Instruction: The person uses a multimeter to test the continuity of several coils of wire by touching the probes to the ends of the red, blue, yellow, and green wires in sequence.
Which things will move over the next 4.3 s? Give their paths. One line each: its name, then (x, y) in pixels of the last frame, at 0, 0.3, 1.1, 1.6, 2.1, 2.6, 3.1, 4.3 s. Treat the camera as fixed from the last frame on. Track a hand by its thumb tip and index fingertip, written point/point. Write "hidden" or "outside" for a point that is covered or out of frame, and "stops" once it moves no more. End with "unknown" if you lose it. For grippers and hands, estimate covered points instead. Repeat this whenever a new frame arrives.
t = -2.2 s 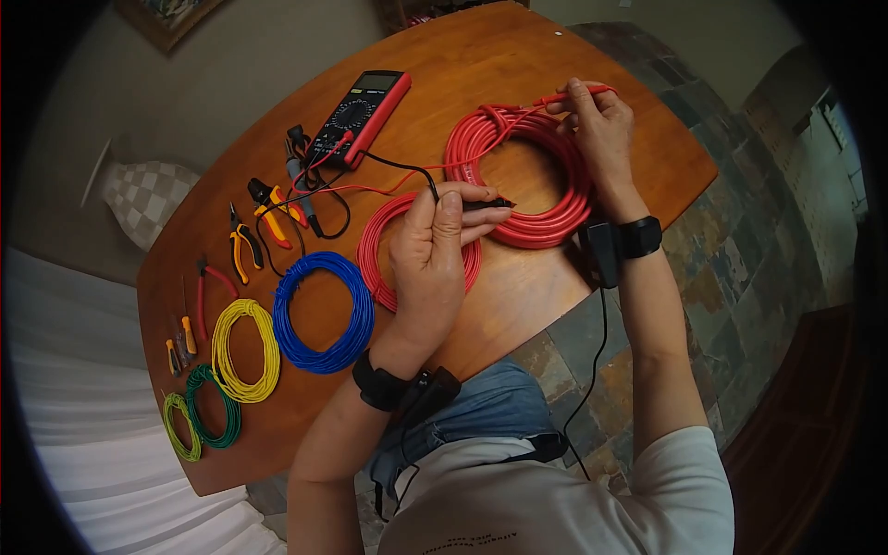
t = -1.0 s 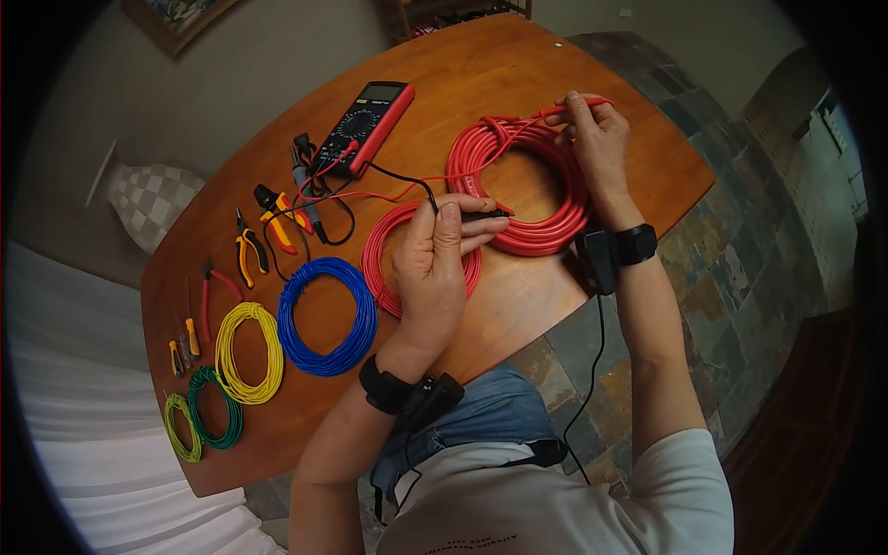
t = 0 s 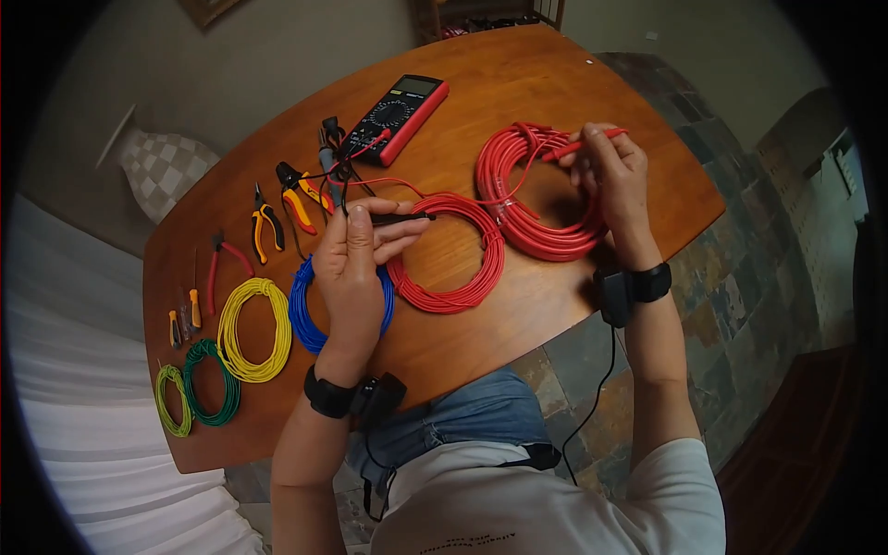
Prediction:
red multimeter probe: (584, 144) (554, 181) (550, 186) (547, 189) (546, 188) (547, 188) (427, 183) (326, 231)
black multimeter probe: (391, 219) (361, 247) (356, 262) (360, 263) (359, 263) (357, 262) (243, 272) (236, 282)
left hand: (354, 206)/(393, 204) (319, 234)/(356, 233) (320, 240)/(354, 245) (327, 241)/(359, 246) unknown
right hand: (591, 127)/(575, 138) (551, 167)/(543, 184) unknown

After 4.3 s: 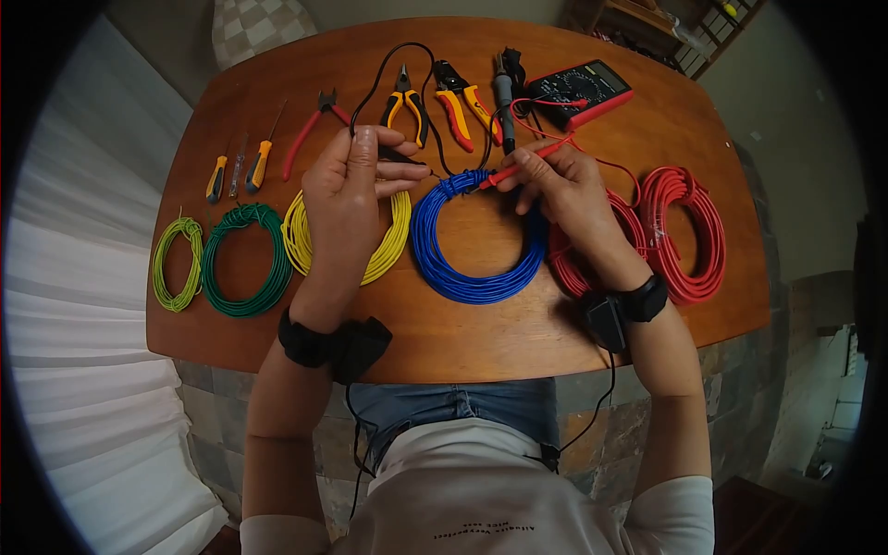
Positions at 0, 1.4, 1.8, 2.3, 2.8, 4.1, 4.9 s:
red multimeter probe: (524, 162) (523, 163) (524, 164) (524, 161) (406, 141) (405, 146) (410, 139)
black multimeter probe: (394, 155) (396, 158) (400, 159) (301, 145) (236, 197) (229, 211) (230, 211)
left hand: (369, 128)/(400, 140) (372, 130)/(401, 142) (377, 132)/(406, 145) (264, 124)/(304, 126) (201, 182)/(234, 179) (197, 191)/(229, 194) unknown
right hand: (521, 152)/(509, 163) (519, 152)/(512, 163) (521, 149)/(511, 162) (528, 141)/(515, 152) (394, 131)/(394, 149) (398, 132)/(397, 145) (410, 120)/(406, 137)

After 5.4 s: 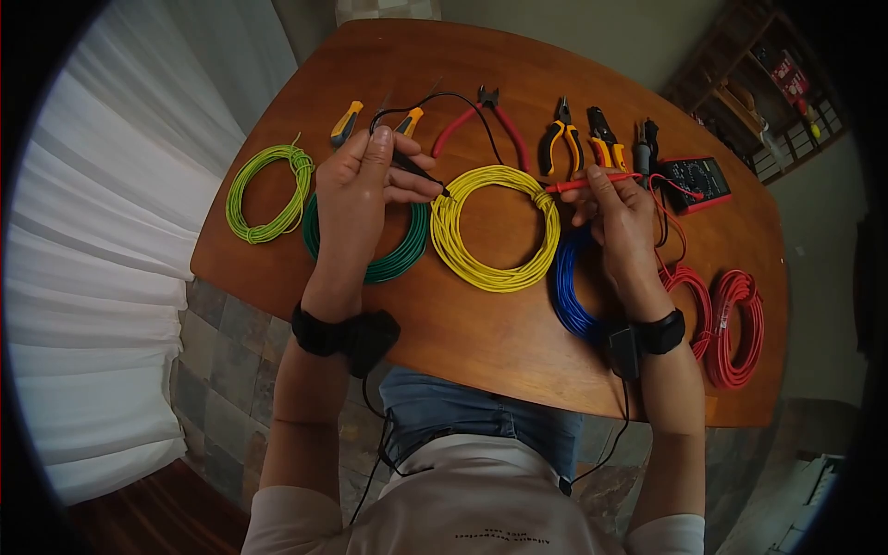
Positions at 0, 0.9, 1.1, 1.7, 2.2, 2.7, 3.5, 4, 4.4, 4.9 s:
red multimeter probe: (587, 182) (584, 183) (583, 182) (455, 138) (416, 133) stops
black multimeter probe: (411, 166) (415, 168) (414, 167) (300, 130) (288, 132) stops
left hand: (383, 127)/(413, 148) (386, 128)/(417, 150) (385, 127)/(415, 148) (274, 107)/(303, 115) (267, 114)/(294, 118) stops
right hand: (594, 167)/(580, 175) (588, 168)/(575, 178) (589, 167)/(576, 176) (454, 124)/(443, 136) (415, 120)/(408, 132) stops

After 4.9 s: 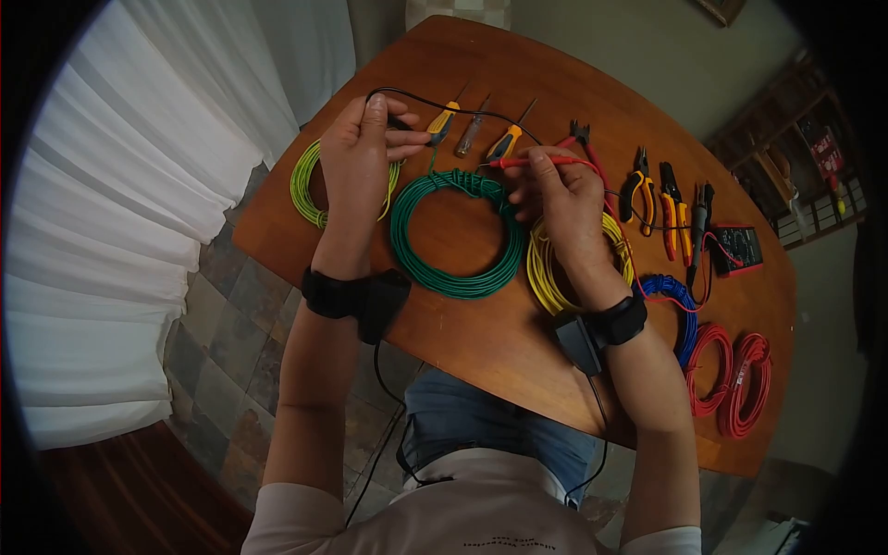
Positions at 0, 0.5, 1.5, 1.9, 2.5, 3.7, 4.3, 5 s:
red multimeter probe: (534, 161) (534, 161) (476, 125) (457, 143) stops
black multimeter probe: (400, 123) (399, 122) (363, 91) (365, 97) stops
left hand: (380, 97)/(405, 110) (377, 96)/(403, 109) (350, 65)/(373, 76) (350, 73)/(375, 82) (355, 77)/(377, 86) (344, 74)/(371, 81) (356, 80)/(379, 89) (351, 78)/(375, 85)

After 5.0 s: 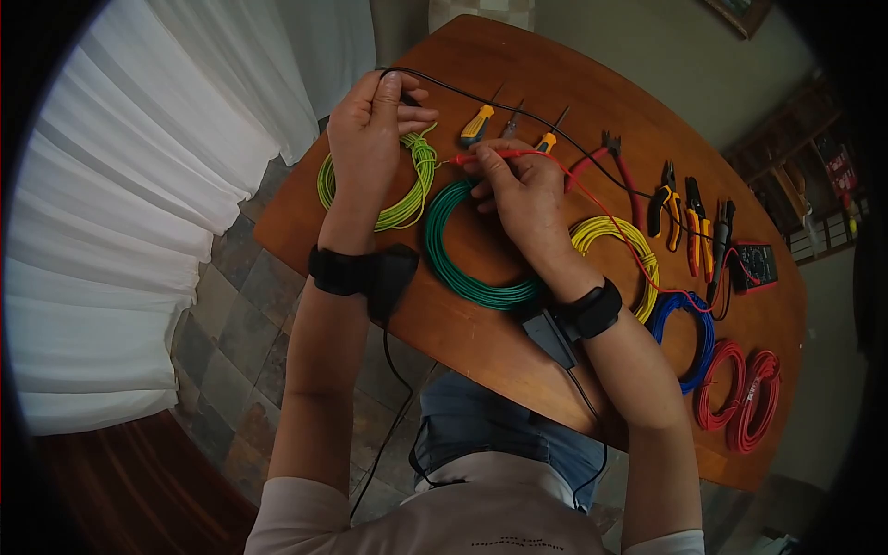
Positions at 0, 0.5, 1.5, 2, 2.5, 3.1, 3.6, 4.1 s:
red multimeter probe: (495, 155) (495, 155) (495, 156) (504, 148) (493, 157) (523, 140) (577, 172) (575, 176)
black multimeter probe: (409, 100) (411, 96) (406, 94) (403, 94) (410, 103) (410, 99) (444, 118) (448, 119)
right hand: (483, 149)/(473, 149) (487, 147)/(476, 148) (483, 149)/(474, 150) (498, 142)/(485, 143) (480, 151)/(474, 152) (522, 132)/(506, 136) (573, 163)/(559, 169) (572, 167)/(558, 172)

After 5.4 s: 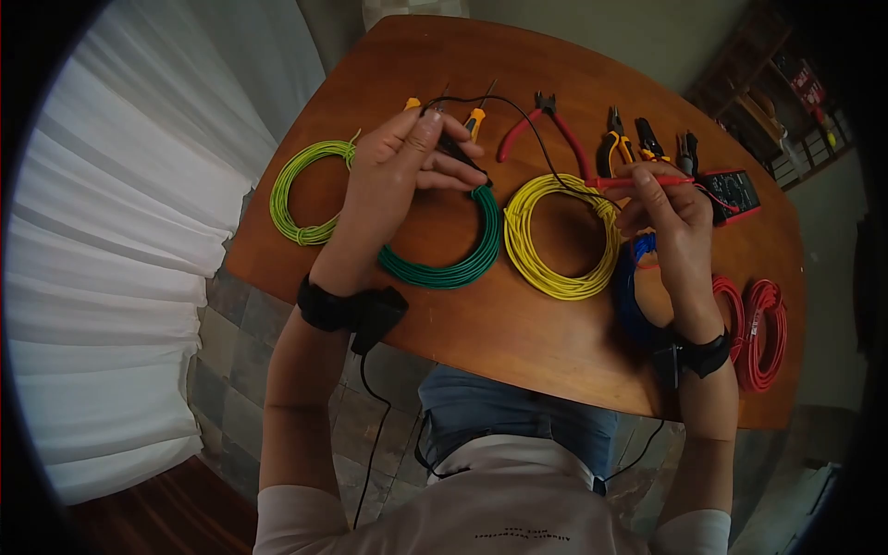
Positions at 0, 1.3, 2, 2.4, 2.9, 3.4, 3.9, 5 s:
red multimeter probe: (641, 182) (653, 214) (659, 212) (654, 212) (652, 214) (797, 220) (720, 254) (712, 253)
black multimeter probe: (455, 153) hidden (508, 176) (510, 180) (512, 182) (540, 162) (667, 208) (669, 218)
right hand: (641, 169)/(620, 173) (654, 208)/(639, 204) (659, 205)/(644, 202) (655, 206)/(640, 203) (651, 207)/(638, 205) (801, 221)/(790, 200) (728, 247)/(711, 247) (713, 247)/(699, 246)

